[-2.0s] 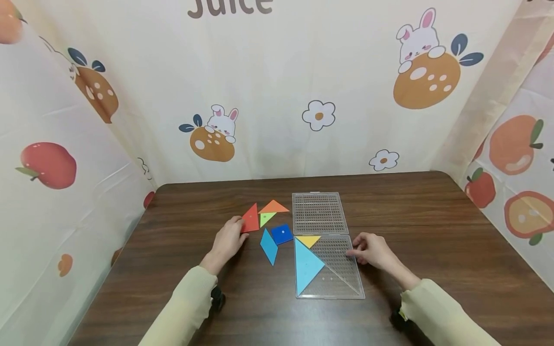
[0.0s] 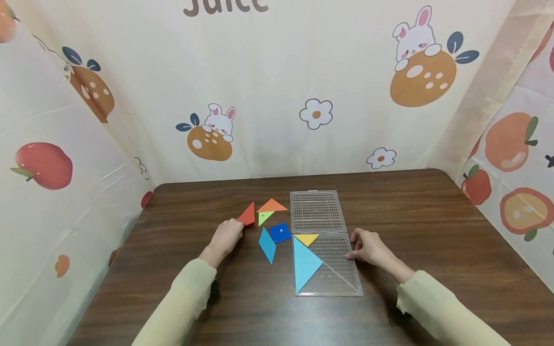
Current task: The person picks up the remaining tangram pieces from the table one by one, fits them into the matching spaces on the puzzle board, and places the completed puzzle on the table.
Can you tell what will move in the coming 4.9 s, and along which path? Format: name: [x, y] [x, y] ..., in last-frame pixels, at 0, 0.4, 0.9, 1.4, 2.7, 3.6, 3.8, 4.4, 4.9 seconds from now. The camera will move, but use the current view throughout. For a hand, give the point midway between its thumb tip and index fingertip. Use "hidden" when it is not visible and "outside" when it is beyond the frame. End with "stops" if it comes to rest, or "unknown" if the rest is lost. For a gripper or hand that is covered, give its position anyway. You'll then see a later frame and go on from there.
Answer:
large red triangle tangram piece: [248, 216] [245, 214] [244, 216] [256, 223] [290, 251] [309, 266] [311, 267] [320, 274] [323, 277]
left hand: [239, 233] [234, 224] [234, 223] [248, 228] [282, 248] [299, 261] [303, 263] [311, 268] [314, 272]

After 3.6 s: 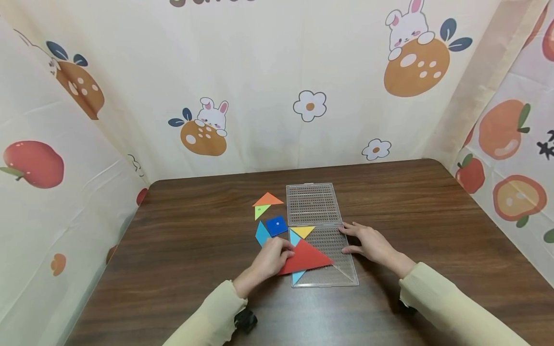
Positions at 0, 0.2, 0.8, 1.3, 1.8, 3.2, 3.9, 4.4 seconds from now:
large red triangle tangram piece: [305, 259] [307, 260] [316, 266] [319, 269] [322, 272] stops
left hand: [295, 254] [299, 256] [307, 261] [311, 265] [314, 266] [314, 266] [312, 272] [313, 275]

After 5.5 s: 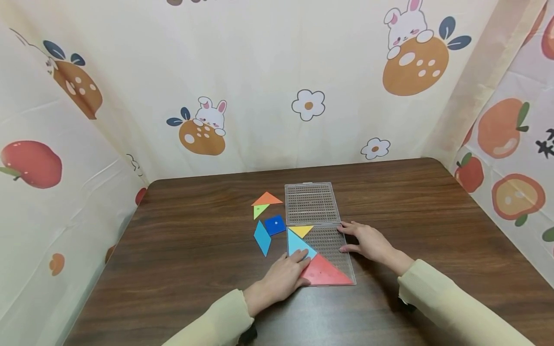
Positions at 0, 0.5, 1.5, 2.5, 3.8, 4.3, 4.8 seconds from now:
blue parallelogram tangram piece: [262, 237] [262, 237] [262, 237] [260, 225] [259, 224] [260, 223] [255, 226]
left hand: [313, 274] [311, 274] [284, 253] [268, 242] [265, 242] [258, 241] [251, 238]

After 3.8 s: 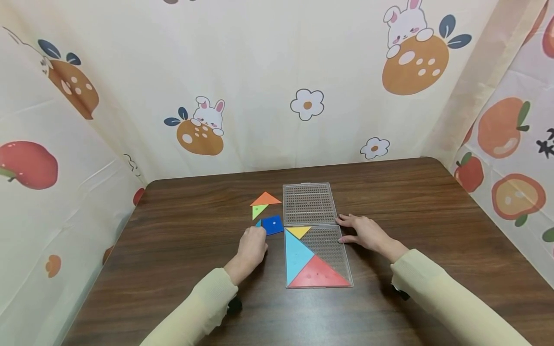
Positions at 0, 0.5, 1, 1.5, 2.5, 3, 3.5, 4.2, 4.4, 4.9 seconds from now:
blue parallelogram tangram piece: [258, 225] [259, 223] [253, 227] [249, 235] [247, 239] [246, 240] [249, 239] [264, 237] [269, 236] [285, 240]
left hand: [264, 243] [257, 242] [249, 238] [244, 235] [243, 238] [242, 240] [243, 238] [258, 237] [263, 236] [279, 240]

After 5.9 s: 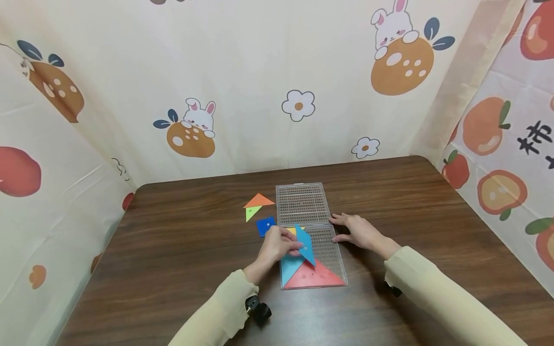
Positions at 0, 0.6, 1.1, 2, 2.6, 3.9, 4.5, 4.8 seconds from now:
blue parallelogram tangram piece: [306, 246] [314, 247] [324, 249] [331, 255] [334, 259] stops
left hand: [301, 245] [309, 247] [320, 248] [328, 255] [331, 259] [331, 263] [323, 250] [312, 246]
right hand: [332, 231] [335, 238] [344, 256] [342, 267] unknown

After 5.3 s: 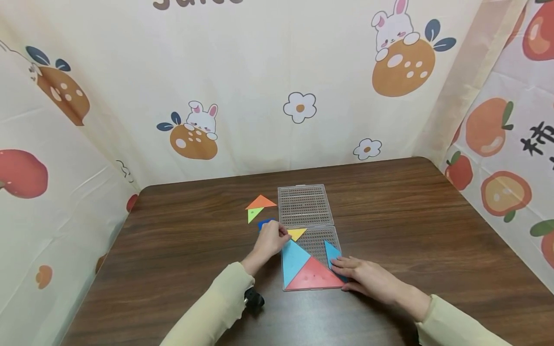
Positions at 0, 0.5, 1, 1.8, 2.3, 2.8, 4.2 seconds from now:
dark blue square tangram piece: [264, 224] [264, 224] [274, 227] [277, 230] [277, 229] [276, 225] [269, 221]
left hand: [289, 238] [275, 235] [272, 233] [273, 237] [273, 237] [272, 233] [264, 220]

